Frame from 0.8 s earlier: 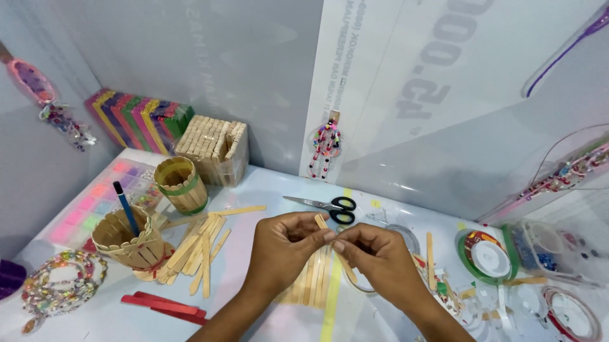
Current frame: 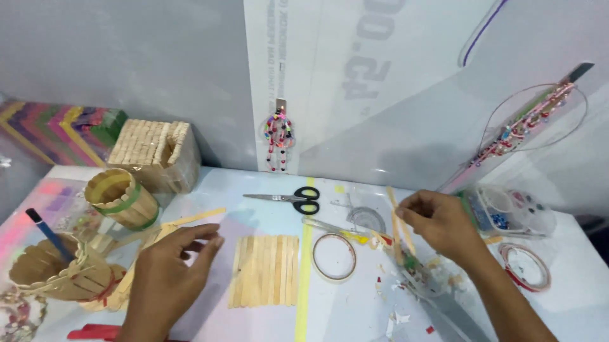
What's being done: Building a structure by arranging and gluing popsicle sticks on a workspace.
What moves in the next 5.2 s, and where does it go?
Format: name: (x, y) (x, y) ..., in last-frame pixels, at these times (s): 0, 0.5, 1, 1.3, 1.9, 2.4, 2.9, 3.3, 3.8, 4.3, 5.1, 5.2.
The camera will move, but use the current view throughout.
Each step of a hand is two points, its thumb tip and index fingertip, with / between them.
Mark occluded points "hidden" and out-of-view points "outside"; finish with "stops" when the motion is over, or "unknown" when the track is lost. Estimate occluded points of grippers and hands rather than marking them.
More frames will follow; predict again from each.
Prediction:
plain wooden popsicle stick: (198, 217) (198, 217) (202, 219) (231, 192) (290, 212) (327, 217) (345, 271) (247, 262) (194, 254) (219, 239) (327, 204) (395, 232)
left hand: (217, 241)/(217, 231) (183, 250)/(177, 253) (173, 229)/(187, 234) (227, 199)/(229, 196) (275, 238)/(278, 237) (199, 238)/(198, 233) (174, 260)/(164, 267) (153, 273)/(152, 279) (197, 244)/(198, 229) (226, 249)/(228, 247) (183, 255)/(188, 247) (160, 262)/(169, 263)
right hand: (399, 210)/(401, 217) (410, 233)/(413, 237) (397, 241)/(398, 250) (358, 234)/(361, 243) (308, 176)/(303, 194) (346, 184)/(352, 195) (339, 240)/(345, 245) (247, 225)/(255, 228) (213, 211)/(211, 208) (227, 199)/(229, 205) (341, 177)/(342, 177) (391, 193)/(387, 199)

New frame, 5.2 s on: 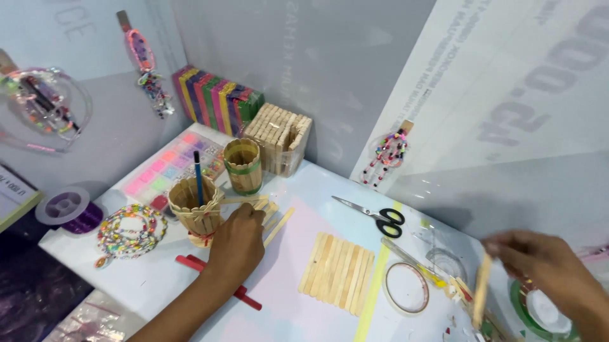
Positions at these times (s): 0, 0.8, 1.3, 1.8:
pale wooden popsicle stick: hidden (274, 205) (373, 247) (379, 243)
left hand: (249, 229)/(255, 232) (292, 220)/(293, 217) (372, 256)/(373, 261) (374, 257)/(374, 261)
right hand: (490, 247)/(481, 250) (429, 261)/(424, 260) (389, 222)/(383, 241) (402, 223)/(398, 231)

